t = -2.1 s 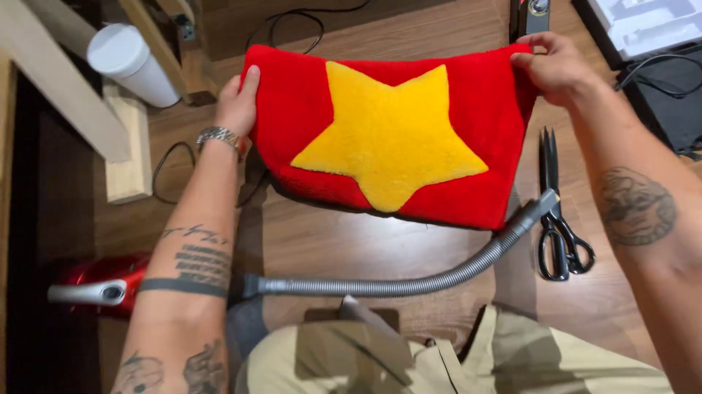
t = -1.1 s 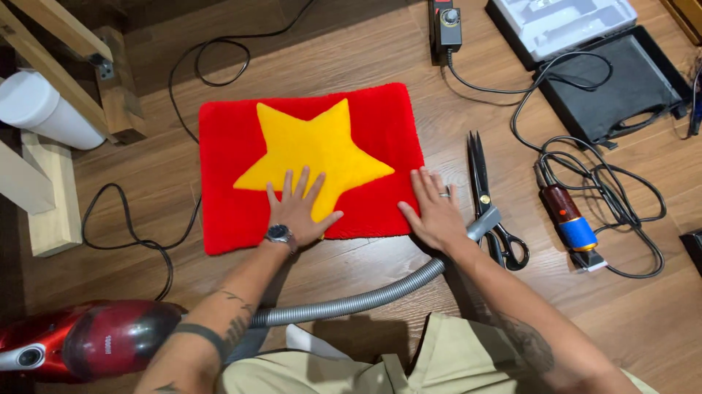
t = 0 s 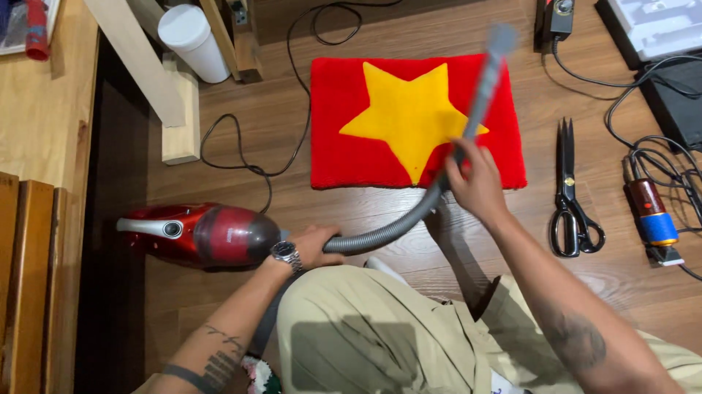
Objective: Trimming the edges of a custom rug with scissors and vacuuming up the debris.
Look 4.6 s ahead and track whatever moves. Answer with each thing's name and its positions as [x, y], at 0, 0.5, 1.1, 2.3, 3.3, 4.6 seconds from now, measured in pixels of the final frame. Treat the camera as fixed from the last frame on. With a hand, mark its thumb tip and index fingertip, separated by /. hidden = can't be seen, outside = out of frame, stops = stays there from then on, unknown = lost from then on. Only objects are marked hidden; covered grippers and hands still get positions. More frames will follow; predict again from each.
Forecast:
red rug with yellow star: [415, 120] [415, 120] [431, 120] [429, 116] [438, 117] [438, 117]
red handheld vacuum with gray hose: [208, 235] [198, 219] [189, 221] [189, 221] [215, 201] [323, 215]
left hand: [341, 258]/[337, 232] [332, 170]/[318, 166] [380, 188]/[384, 156] [420, 205]/[428, 178] [223, 185]/[199, 181] [310, 199]/[293, 194]
right hand: [447, 161]/[453, 138] [435, 182]/[449, 154] [487, 192]/[487, 160] [435, 208]/[443, 175] [426, 133]/[436, 121] [498, 157]/[508, 155]

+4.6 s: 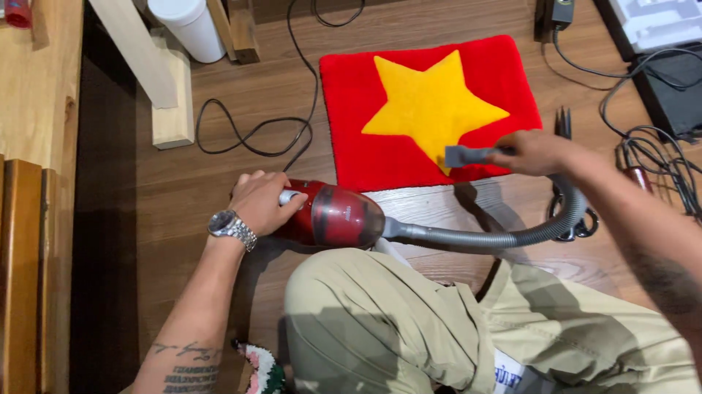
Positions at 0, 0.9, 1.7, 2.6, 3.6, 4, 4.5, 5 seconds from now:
red rug with yellow star: [430, 112] [430, 112] [436, 118] [395, 104] stops
red handheld vacuum with gray hose: [316, 216] [312, 221] [293, 221] [302, 217] [308, 210] stops
left hand: [303, 199]/[285, 193] [293, 209]/[277, 202] [403, 192]/[407, 155] [470, 146]/[479, 127] stops
right hand: [490, 158]/[500, 156] [507, 164]/[523, 172] [540, 174]/[535, 169] [530, 127]/[523, 139] [527, 129]/[521, 134] [509, 160]/[507, 152] [511, 166]/[504, 162] [474, 222]/[468, 209]

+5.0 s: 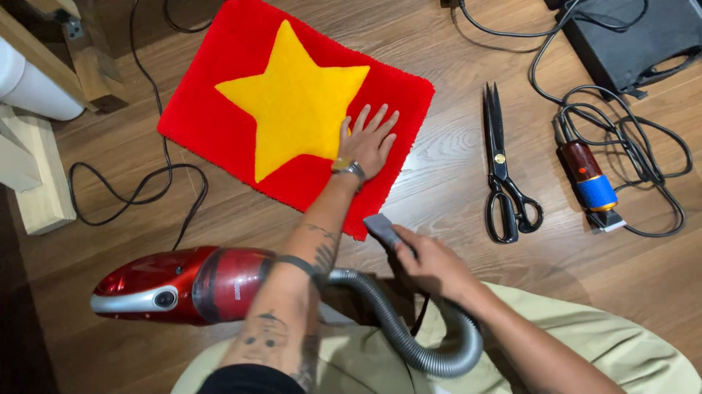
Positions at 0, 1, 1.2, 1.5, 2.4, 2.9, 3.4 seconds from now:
red rug with yellow star: [294, 112] [310, 111] stops
red handheld vacuum with gray hose: [197, 285] [205, 286] [198, 279] [203, 296] [135, 295] [99, 295] [66, 338]
left hand: [392, 138]/[396, 114] [414, 156]/[418, 131] [375, 172]/[372, 149] [195, 246]/[175, 237] [106, 291]/[106, 301] [64, 297]/[70, 316] [174, 225]/[134, 213]
right hand: [400, 242]/[396, 222] [458, 244]/[457, 218] [505, 215]/[514, 192] [520, 200]/[521, 187] [444, 148]/[461, 111] [419, 212]/[428, 181] [484, 203]/[513, 175]

